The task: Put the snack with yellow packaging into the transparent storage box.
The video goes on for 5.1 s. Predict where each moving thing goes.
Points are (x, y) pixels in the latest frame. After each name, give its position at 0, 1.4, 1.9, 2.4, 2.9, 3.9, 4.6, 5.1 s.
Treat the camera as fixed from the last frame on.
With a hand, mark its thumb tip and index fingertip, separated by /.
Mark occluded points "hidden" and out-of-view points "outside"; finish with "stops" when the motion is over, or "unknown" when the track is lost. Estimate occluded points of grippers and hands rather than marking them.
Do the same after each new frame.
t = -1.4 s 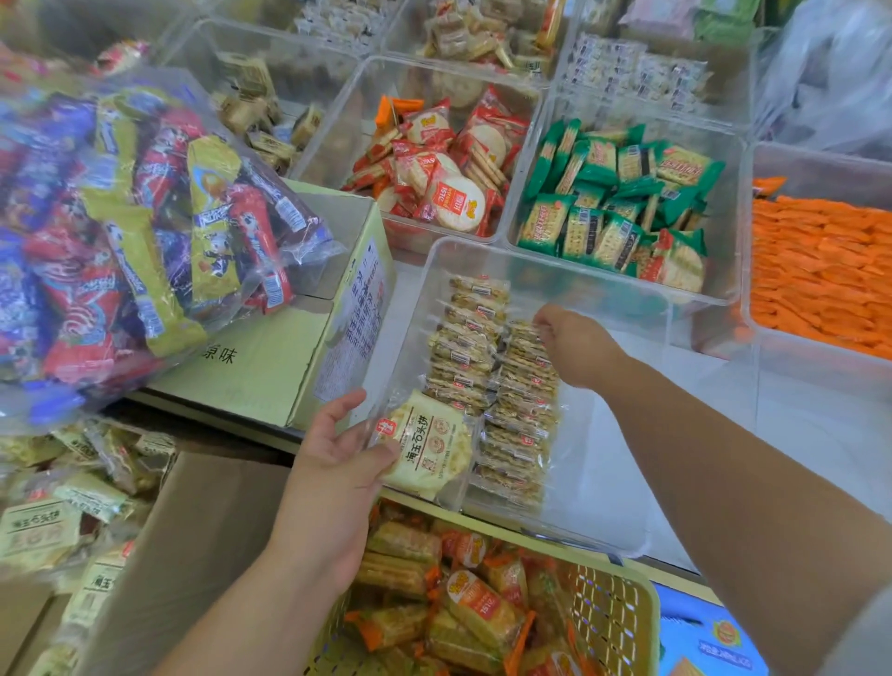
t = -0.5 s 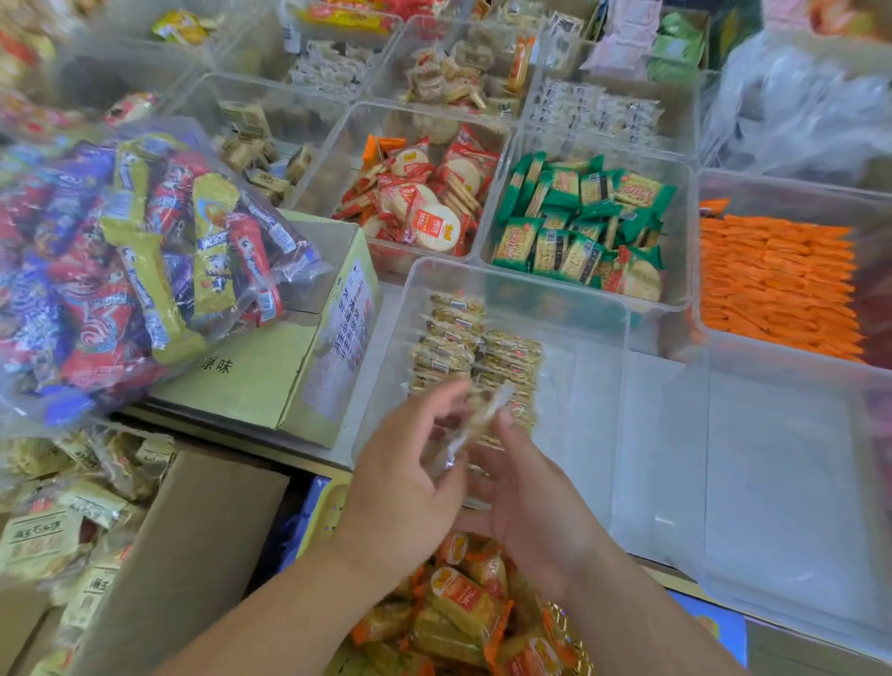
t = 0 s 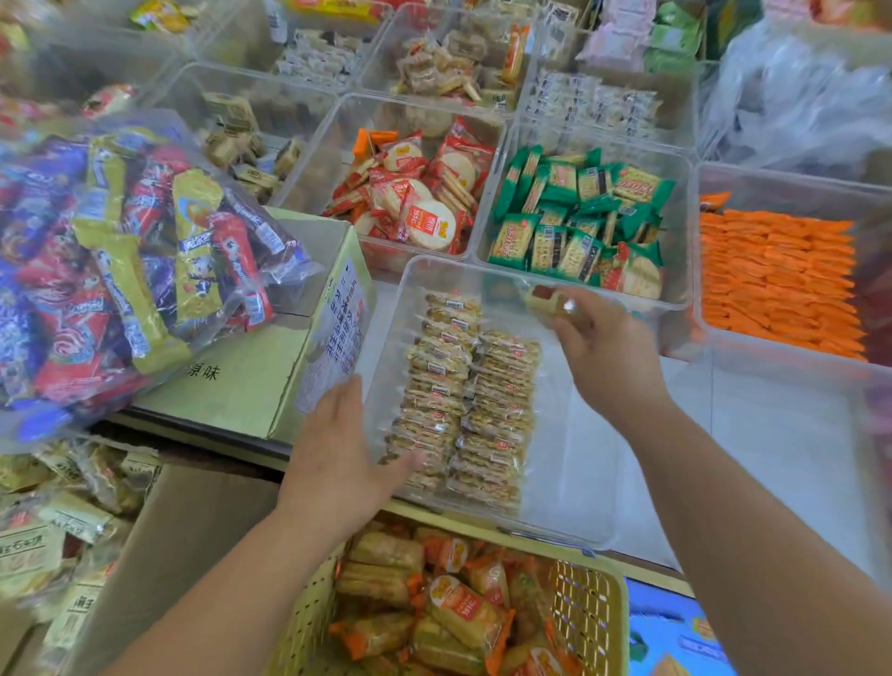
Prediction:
yellow snack packet: (552, 302) (517, 327) stops
yellow snack packet: (77, 608) (77, 608) (77, 608) (77, 608) (77, 608) (60, 642) outside outside
yellow snack packet: (25, 557) (25, 557) (25, 557) (15, 554) (40, 552) outside outside outside
yellow snack packet: hidden hidden (133, 557) (133, 557) (132, 570) outside outside outside
left hand: (425, 448)/(358, 370) (296, 574)/(279, 495) outside (2, 543)/(24, 546) (55, 583)/(61, 563) outside outside outside
right hand: (556, 316)/(549, 295) (358, 470)/(368, 409) outside outside/(43, 651) outside/(75, 633) (73, 642)/(89, 593) outside outside

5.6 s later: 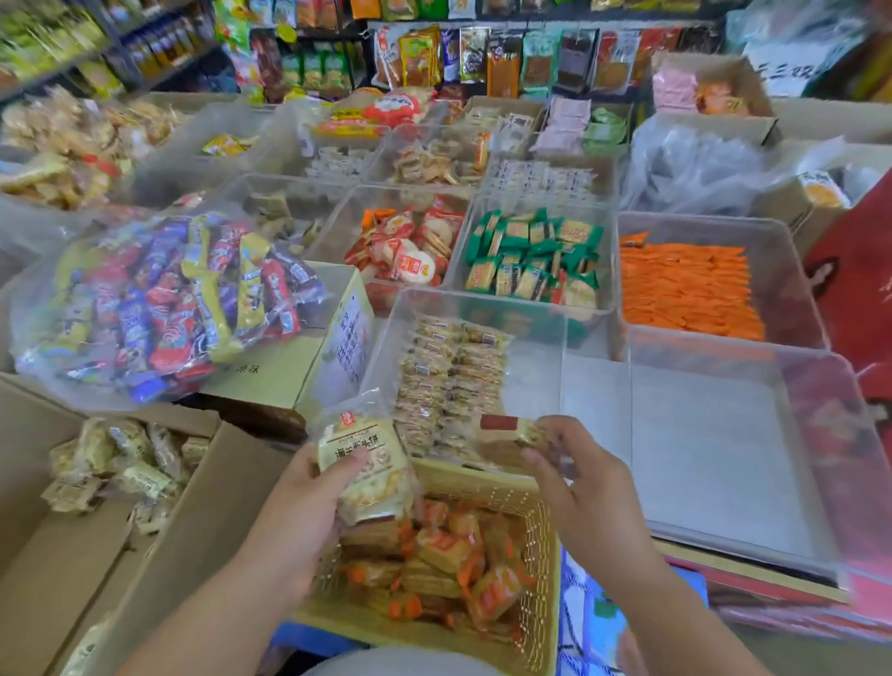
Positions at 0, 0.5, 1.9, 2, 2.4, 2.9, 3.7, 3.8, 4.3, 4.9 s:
yellow snack packet: (510, 438) (508, 425) (501, 462) hidden hidden hidden hidden hidden hidden hidden
yellow snack packet: (362, 456) (388, 386) (390, 404) (396, 412) (428, 433) (461, 460) (505, 457) (506, 458) (499, 460) (510, 459)
yellow snack packet: (385, 496) (400, 413) (417, 437) (407, 450) (416, 445) (406, 430) (384, 433) (382, 435) (387, 430) (457, 435)
left hand: (364, 453)/(360, 441) (396, 380)/(373, 368) (384, 397)/(375, 383) (394, 412)/(379, 390) (448, 466)/(420, 409) (409, 435)/(406, 401) (365, 417)/(368, 402) (363, 418)/(366, 402) (360, 411)/(371, 401) (413, 386)/(439, 393)
right hand: (521, 451)/(529, 438) (519, 419)/(505, 420) (493, 442)/(510, 448) (476, 407)/(486, 412) (466, 382)/(420, 421) (471, 444)/(455, 430) (531, 444)/(528, 454) (515, 448)/(521, 453) (504, 448)/(515, 463) (489, 432)/(452, 396)

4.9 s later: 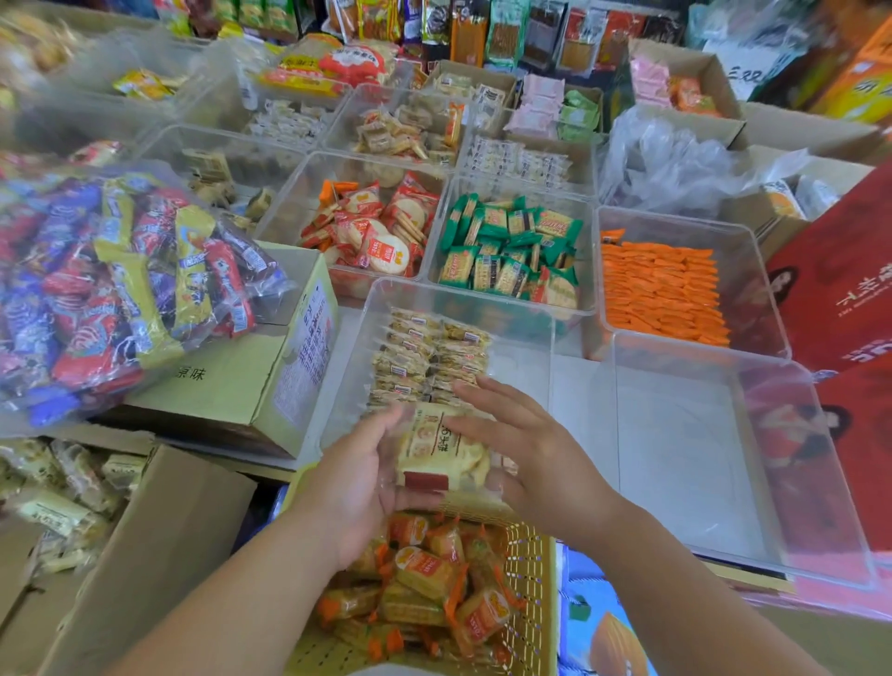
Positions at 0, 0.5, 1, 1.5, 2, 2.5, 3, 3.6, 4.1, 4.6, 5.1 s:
yellow snack packet: (443, 453) (492, 430) (485, 459) (497, 448) (497, 448) (497, 448) hidden hidden hidden hidden hidden
left hand: (400, 405)/(427, 411) (399, 439)/(341, 388) (395, 444)/(332, 386) (394, 407)/(332, 349) (401, 384)/(352, 344) (373, 388)/(346, 359) (98, 611)/(80, 595) (12, 669)/(29, 611) outside/(69, 667) outside/(111, 648) outside/(44, 663)
right hand: (491, 461)/(447, 419) (527, 418)/(500, 418) (522, 459)/(510, 464) (493, 336)/(496, 360) (484, 329)/(479, 346) (483, 330)/(506, 334) (191, 522)/(207, 482) outside/(40, 635) (14, 658)/(48, 619) stops

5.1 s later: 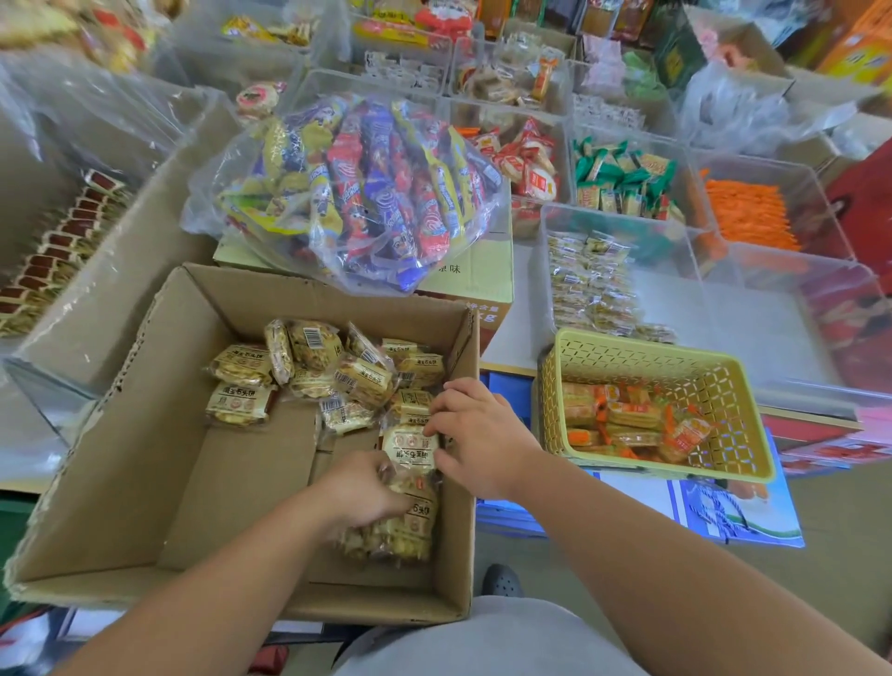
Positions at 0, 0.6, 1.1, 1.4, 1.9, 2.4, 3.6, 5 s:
yellow snack packet: (410, 513) (431, 405) (679, 364) (692, 347) (761, 342) (737, 358) (648, 319) hidden
yellow snack packet: (383, 530) (430, 455) (690, 410) (715, 377) (740, 330) (722, 328) (658, 314) (746, 265)
yellow snack packet: (358, 537) (430, 480) (716, 424) (728, 373) (744, 326) (723, 328) (669, 334) (702, 340)
left hand: (405, 507)/(395, 476) (417, 433)/(383, 390) (678, 412)/(640, 367) (694, 384)/(685, 343) (703, 351)/(719, 308) (689, 332)/(676, 299) (622, 326)/(624, 303) (641, 291)/(642, 316)
right hand: (431, 448)/(423, 432) (485, 375)/(448, 375) (681, 355)/(648, 342) (701, 338)/(675, 331) (745, 329)/(715, 335) (717, 338)/(694, 341) (673, 319)/(661, 319) (733, 287)/(724, 268)

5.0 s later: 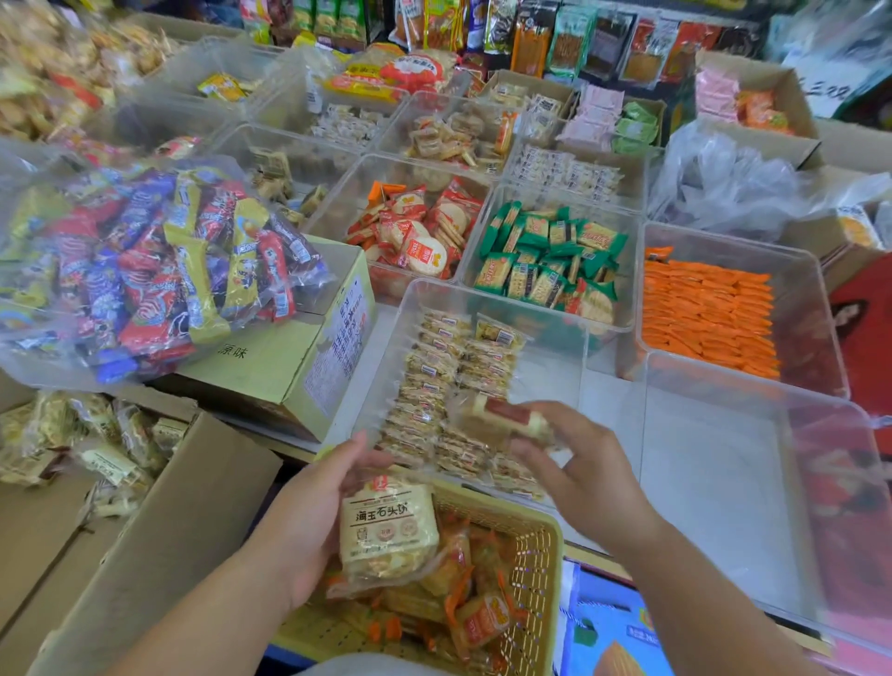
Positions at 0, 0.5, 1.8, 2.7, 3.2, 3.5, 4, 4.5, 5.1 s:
yellow snack packet: (502, 421) (531, 412) (525, 420) (525, 420) hidden hidden hidden hidden hidden
yellow snack packet: (387, 527) (377, 513) (429, 434) (534, 404) (516, 423) (513, 425) hidden hidden hidden
yellow snack packet: hidden hidden hidden hidden hidden hidden hidden (38, 482) (116, 459)
yellow snack packet: hidden hidden hidden hidden hidden hidden hidden (3, 432) (77, 420)
left hand: (362, 431)/(397, 456) (347, 437)/(375, 461) (443, 459)/(448, 434) (407, 445)/(359, 386) (405, 440)/(364, 385) (405, 441)/(363, 386) (258, 570)/(255, 510) outside (106, 484)/(114, 403)
right hand: (509, 442)/(507, 411) (554, 399)/(535, 399) (469, 431)/(438, 461) (560, 395)/(531, 391) (534, 416)/(524, 418) (500, 403)/(518, 409) (288, 508)/(299, 459) (23, 574)/(76, 530) (35, 563)/(114, 533)

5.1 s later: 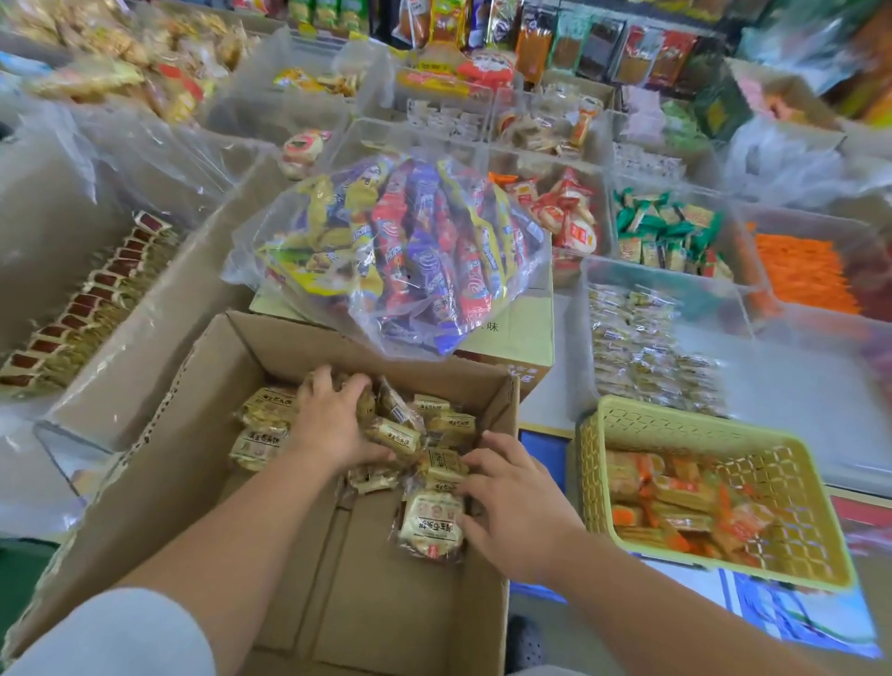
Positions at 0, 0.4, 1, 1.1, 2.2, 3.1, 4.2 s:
yellow snack packet: (392, 435) (395, 433) (374, 426) (365, 420) (859, 458) (815, 352) (691, 345)
yellow snack packet: (360, 400) (361, 404) (341, 399) (330, 394) (809, 494) (809, 353) (666, 350)
left hand: (399, 457)/(367, 385) (404, 452)/(369, 395) (370, 449)/(349, 431) (367, 442)/(340, 420) (768, 458)/(753, 479) (835, 394)/(783, 378) (649, 361)/(658, 346)
right hand: (453, 512)/(453, 491) (456, 512)/(454, 489) (457, 514)/(457, 493) (457, 515)/(455, 488) (868, 492)/outside (863, 331)/(790, 351) (722, 339)/(700, 339)

